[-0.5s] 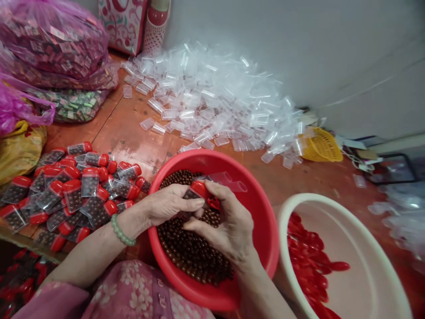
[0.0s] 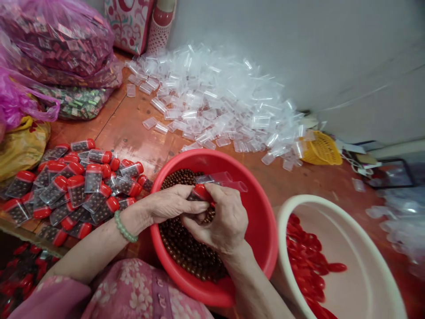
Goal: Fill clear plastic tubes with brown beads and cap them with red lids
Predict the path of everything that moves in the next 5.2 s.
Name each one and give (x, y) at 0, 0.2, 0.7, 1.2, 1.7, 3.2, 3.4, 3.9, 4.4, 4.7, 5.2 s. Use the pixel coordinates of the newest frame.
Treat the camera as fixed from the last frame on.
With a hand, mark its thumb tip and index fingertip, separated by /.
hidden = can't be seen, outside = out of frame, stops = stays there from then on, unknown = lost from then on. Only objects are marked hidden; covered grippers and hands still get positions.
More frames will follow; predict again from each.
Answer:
clear plastic tube: (195, 198) (193, 208) (184, 224) (155, 189) (135, 166) stops
red oval lid: (202, 191) hidden hidden hidden (144, 165) stops
left hand: (219, 209)/(206, 211) (215, 189)/(208, 210) (183, 197)/(183, 213) (148, 145)/(143, 146) (211, 163)/(208, 167) (200, 181)/(201, 178) (200, 181)/(203, 180) (206, 206)/(211, 185) (206, 230)/(215, 205) (207, 223)/(204, 218) (212, 216)/(220, 211)
right hand: (187, 207)/(200, 185) (182, 208)/(197, 186) (172, 217)/(174, 204) (200, 199)/(193, 191) (207, 179)/(202, 178) (194, 214)/(187, 218) (177, 220)/(167, 215) (192, 220)/(186, 202) (209, 225)/(199, 214) (212, 219)/(207, 210) (229, 209)/(223, 198)

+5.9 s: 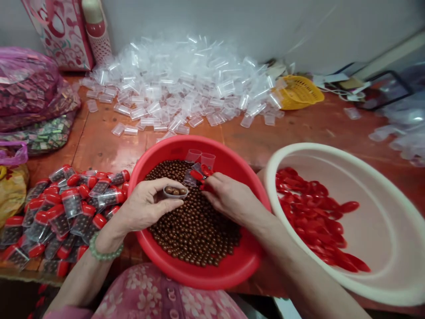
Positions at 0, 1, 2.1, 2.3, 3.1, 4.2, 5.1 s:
clear plastic tube: (174, 192) (156, 183) (172, 194) (176, 196) (176, 192) (172, 189) (171, 189)
red oval lid: (205, 187) (184, 198) (199, 179) (200, 182) (188, 180) (189, 181) (185, 181)
left hand: (182, 199)/(188, 192) (172, 185)/(168, 181) (183, 204)/(188, 192) (188, 205)/(191, 194) (186, 203)/(192, 196) (180, 201)/(181, 198) (180, 202)/(181, 199)
right hand: (204, 188)/(203, 188) (183, 203)/(187, 198) (200, 184)/(208, 175) (200, 184)/(205, 176) (191, 183)/(194, 176) (189, 183)/(191, 176) (189, 185)/(187, 179)

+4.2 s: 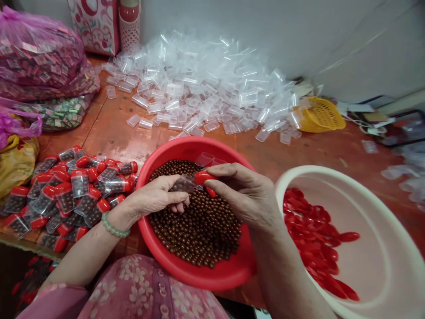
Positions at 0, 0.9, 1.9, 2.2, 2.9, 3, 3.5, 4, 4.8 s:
clear plastic tube: (184, 185) (183, 185) (188, 182) (185, 185) (179, 177) (186, 181) (184, 183) (181, 183) (180, 182)
red oval lid: (205, 179) (202, 178) (212, 167) (214, 170) (202, 170) (201, 171) (204, 174) (197, 178) (188, 173)
left hand: (191, 198)/(191, 195) (190, 199)/(192, 196) (198, 197)/(202, 189) (195, 194)/(200, 186) (190, 190)/(198, 184) (190, 191)/(199, 184) (189, 191)/(198, 185) (184, 190)/(193, 187) (189, 194)/(197, 186)
right hand: (205, 181)/(208, 175) (205, 184)/(205, 176) (212, 172)/(220, 163) (213, 173)/(220, 164) (203, 175)/(210, 167) (203, 175)/(209, 167) (205, 179)/(211, 171) (201, 186)/(196, 180) (191, 176)/(195, 171)

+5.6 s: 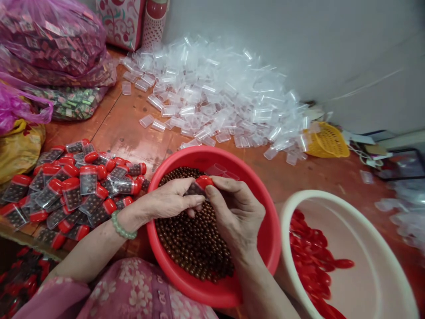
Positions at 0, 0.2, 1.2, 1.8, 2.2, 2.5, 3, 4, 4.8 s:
clear plastic tube: (195, 191) (192, 186) hidden (130, 177) hidden hidden hidden hidden hidden
clear plastic tube: hidden hidden hidden hidden hidden hidden (187, 193) (178, 209) (189, 214)
right hand: (204, 191)/(210, 183) (179, 206)/(203, 175) (176, 229)/(166, 212) (216, 186)/(212, 184) (214, 188)/(215, 189) (187, 189)/(181, 184) (191, 198)/(182, 188) (167, 221)/(171, 219) (184, 212)/(180, 215)

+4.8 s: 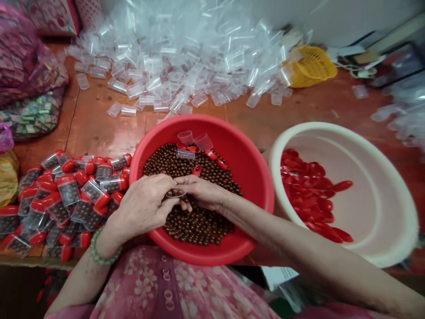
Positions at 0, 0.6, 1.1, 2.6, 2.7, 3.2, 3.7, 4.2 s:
clear plastic tube: (175, 194) (177, 179) (169, 173) (170, 175) (170, 173) (174, 174) (170, 171) (169, 172)
red oval lid: hidden (197, 171) (188, 184) (200, 162) (195, 162) (176, 159) (190, 159) (172, 159)
left hand: (175, 198)/(179, 194) (178, 185)/(182, 177) (181, 179)/(178, 173) (173, 189)/(185, 166) (179, 186)/(185, 167) (185, 184)/(186, 181) (183, 178)/(184, 173) (186, 183)/(187, 175)
right hand: (170, 193)/(169, 196) (201, 174)/(193, 167) (197, 185)/(189, 184) (202, 153)/(193, 154) (201, 155)/(194, 153) (170, 157)/(174, 154) (184, 156)/(189, 154) (175, 162)/(174, 157)

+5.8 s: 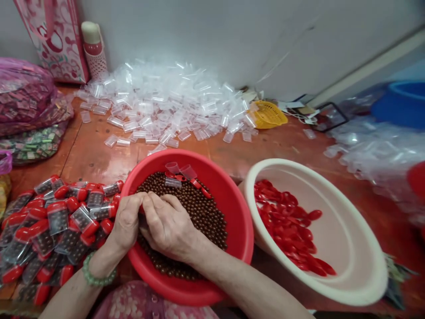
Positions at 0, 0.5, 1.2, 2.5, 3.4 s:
clear plastic tube: (173, 183) (170, 182) hidden (163, 217) (163, 209)
right hand: (145, 220)/(137, 200) (172, 187)/(173, 184) (167, 211)/(163, 212) (168, 225)/(153, 216) (177, 180)/(173, 176)

